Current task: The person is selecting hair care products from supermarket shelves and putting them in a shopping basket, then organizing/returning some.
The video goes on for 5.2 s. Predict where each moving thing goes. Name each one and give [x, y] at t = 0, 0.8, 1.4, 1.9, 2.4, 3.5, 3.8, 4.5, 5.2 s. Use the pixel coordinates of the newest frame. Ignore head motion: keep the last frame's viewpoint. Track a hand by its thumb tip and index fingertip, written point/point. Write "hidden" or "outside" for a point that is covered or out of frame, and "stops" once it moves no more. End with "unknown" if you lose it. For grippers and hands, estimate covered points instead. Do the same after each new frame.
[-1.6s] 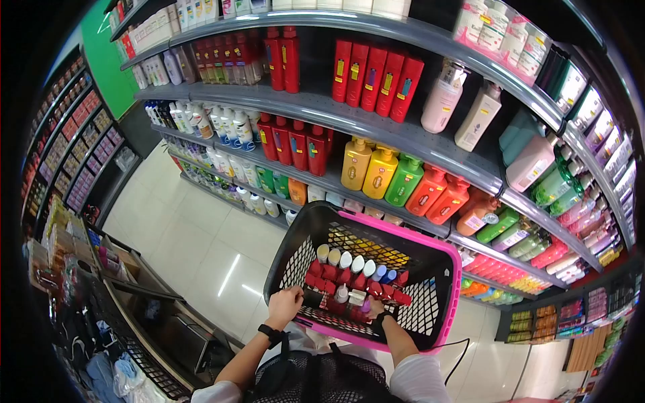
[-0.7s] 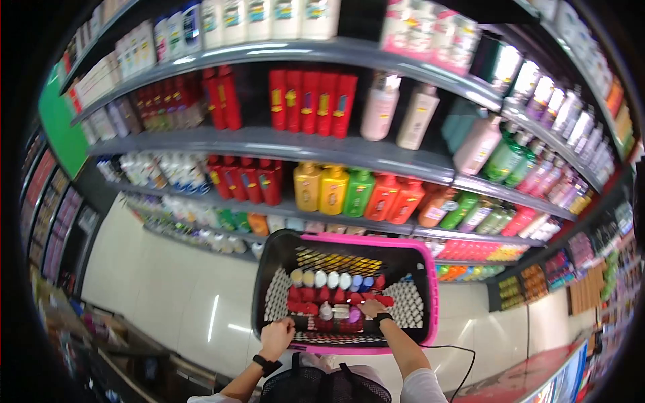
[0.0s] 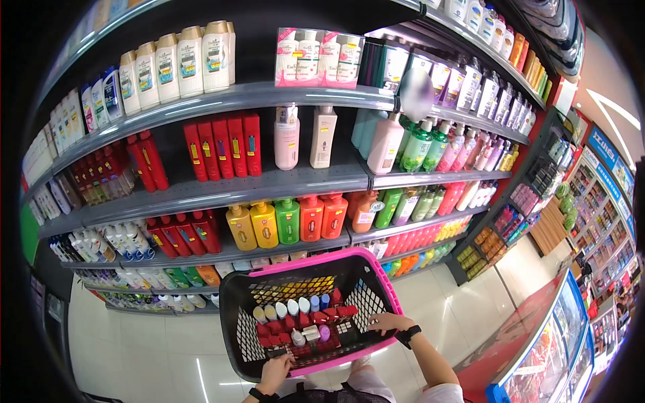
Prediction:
pale pink pump bottle: [385, 144] [383, 145] [391, 147] [391, 147] [391, 148] [395, 162] [392, 217] [357, 315] [338, 328]
left hand: [289, 359]/[291, 359] [316, 342]/[314, 343] stops
right hand: [368, 325]/[370, 324] [397, 116]/[400, 109] [400, 123]/[404, 114] [400, 126]/[406, 109] [403, 129]/[407, 112] [407, 167]/[412, 155] [402, 194]/[407, 179] [363, 319]/[354, 306] [343, 331]/[341, 316]

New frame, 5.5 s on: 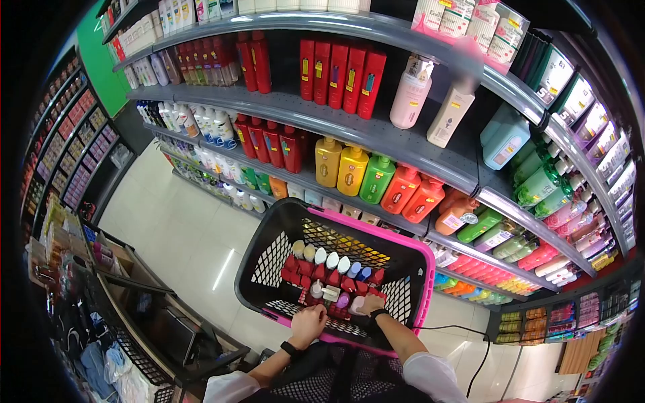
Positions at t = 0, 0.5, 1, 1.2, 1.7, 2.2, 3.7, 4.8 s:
green pump bottle: [538, 185] [538, 185] [538, 185] [538, 185] [538, 185] [541, 190] [436, 316] [378, 309]
right hand: [355, 309]/[367, 297] [349, 306]/[365, 294] [353, 301]/[361, 289] [384, 266]/[382, 259] [559, 181]/[572, 171] [559, 167]/[568, 157] [451, 313]/[458, 297] [382, 306]/[388, 300]

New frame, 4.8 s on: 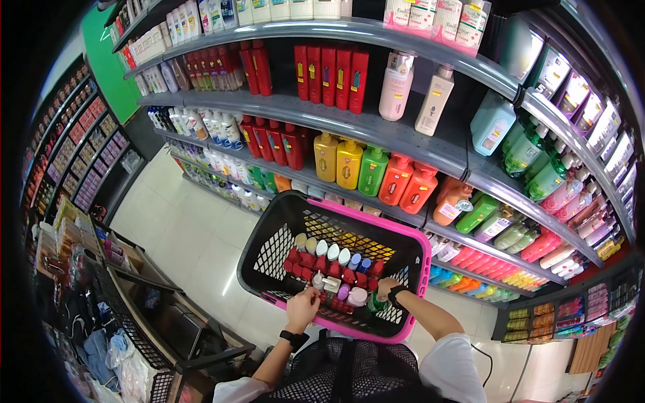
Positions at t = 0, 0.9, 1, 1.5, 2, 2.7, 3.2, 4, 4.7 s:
right hand: [381, 295]/[386, 289] [368, 299]/[376, 296] [367, 299]/[376, 297] [387, 274]/[391, 261] [383, 278]/[387, 274] [383, 288]/[385, 280] [377, 292]/[380, 281] [391, 269]/[383, 276] [373, 287]/[376, 278]

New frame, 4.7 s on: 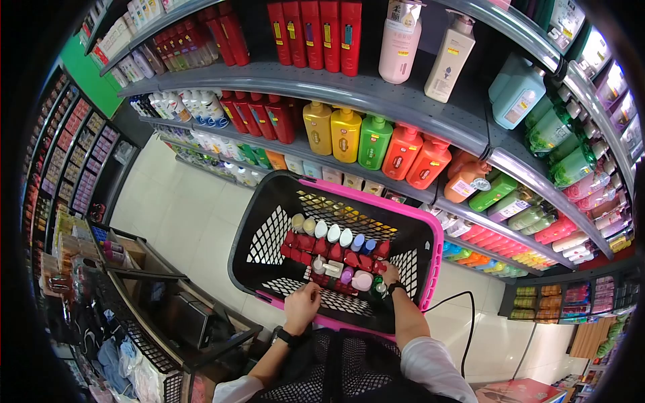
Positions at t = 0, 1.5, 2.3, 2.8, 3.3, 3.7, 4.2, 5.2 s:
green pump bottle: [573, 165] [573, 165] [573, 165] [574, 173] [569, 189] [471, 302] [389, 324] [288, 280]
left hand: [318, 291]/[316, 288] [314, 288]/[313, 285] [313, 294]/[313, 292] [314, 294]/[315, 294] [315, 294]/[314, 294] [314, 295]/[313, 295] [315, 298]/[314, 296] [250, 264]/[249, 261]
right hand: [378, 268]/[381, 259] [565, 163]/[569, 155] [598, 148]/[603, 139] [597, 176]/[604, 168] [594, 207]/[602, 198] [503, 315]/[509, 298] [394, 339]/[392, 327] [282, 281]/[283, 271]

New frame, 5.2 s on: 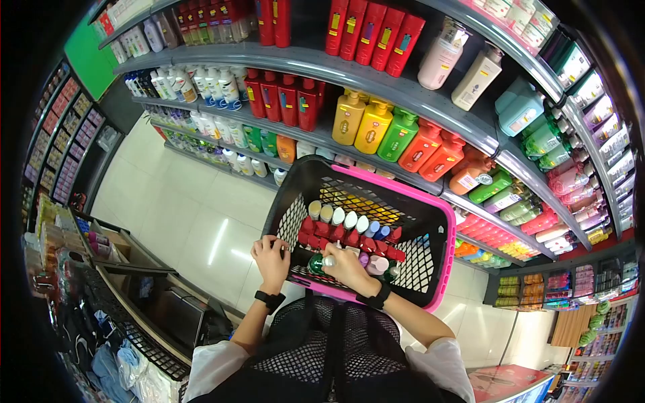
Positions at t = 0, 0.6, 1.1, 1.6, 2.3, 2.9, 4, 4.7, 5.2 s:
green pump bottle: [319, 264] [307, 256] [333, 261] [337, 262] [345, 263] [395, 288] [380, 282] [371, 281] [370, 277]
right hand: [324, 263]/[326, 252] [306, 246]/[313, 237] [336, 255]/[337, 248] [345, 248]/[346, 244] [362, 250]/[362, 249] [398, 293]/[396, 291] [386, 282]/[381, 281] [376, 287]/[368, 285] [377, 271]/[373, 269]

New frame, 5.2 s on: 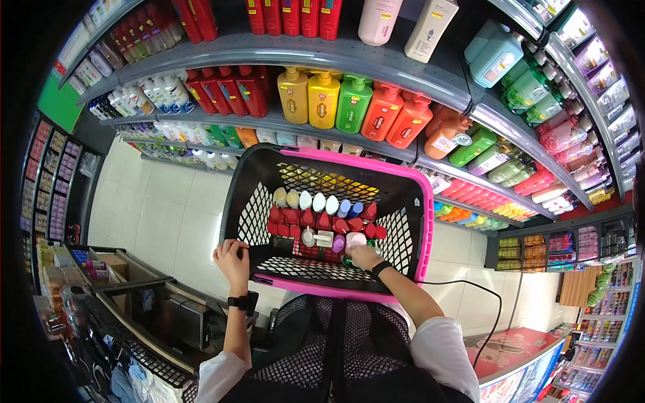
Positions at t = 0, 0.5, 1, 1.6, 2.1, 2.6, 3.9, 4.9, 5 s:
pink floral pump bottle: [565, 137] [565, 137] [565, 137] [565, 137] [565, 137] [558, 135] [397, 268] [321, 261] [320, 259]
left hand: [242, 245]/[244, 247] [242, 245]/[243, 246] [243, 245]/[245, 246] [245, 245]/[245, 247] [233, 251]/[230, 242] [224, 253]/[213, 253] [229, 257]/[217, 255] [236, 260]/[223, 254] [235, 259]/[221, 253]
right hand: [353, 254]/[350, 252] [370, 237]/[375, 222] [370, 232]/[372, 220] [371, 226]/[381, 216] [526, 155]/[528, 147] [580, 118]/[589, 120] [400, 270]/[407, 246] [324, 261]/[327, 251] [324, 259]/[327, 250]

